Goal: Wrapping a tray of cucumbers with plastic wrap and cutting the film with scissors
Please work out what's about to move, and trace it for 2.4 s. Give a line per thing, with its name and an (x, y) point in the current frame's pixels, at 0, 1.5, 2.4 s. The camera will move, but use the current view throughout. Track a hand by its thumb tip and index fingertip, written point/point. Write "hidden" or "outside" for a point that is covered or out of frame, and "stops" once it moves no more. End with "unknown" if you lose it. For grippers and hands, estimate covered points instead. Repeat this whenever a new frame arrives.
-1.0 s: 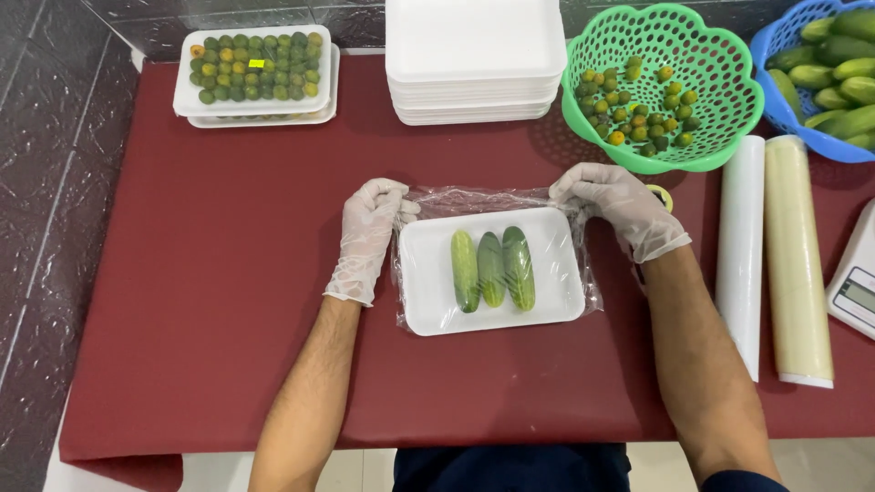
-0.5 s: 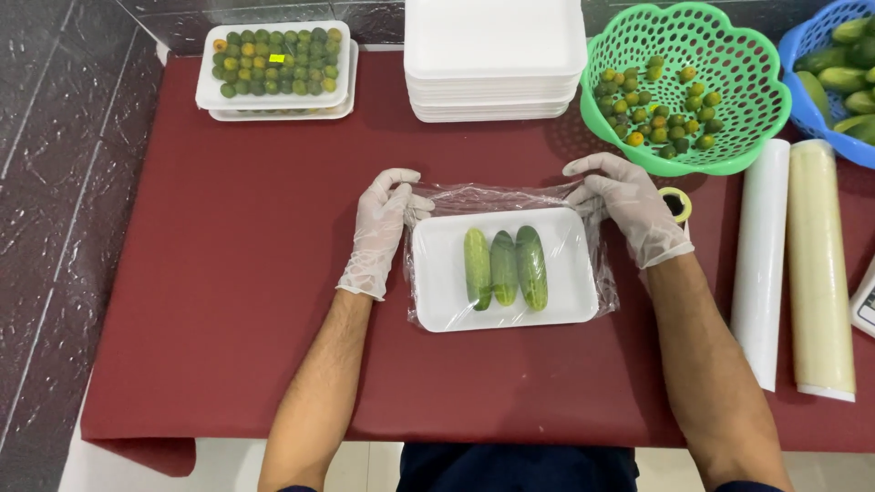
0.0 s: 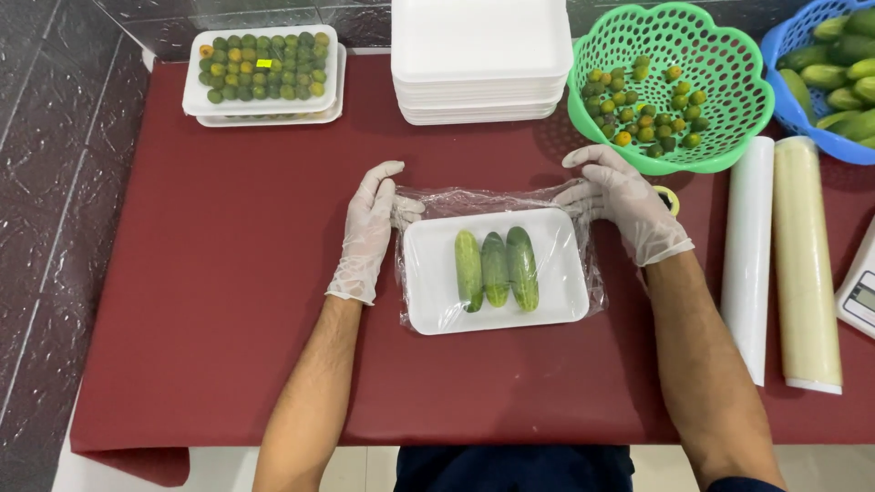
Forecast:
left hand: (388, 182)/(401, 166) (411, 214)/(421, 194) (425, 223)/(416, 197)
right hand: (580, 169)/(565, 156) (561, 200)/(549, 185) (558, 223)/(552, 189)

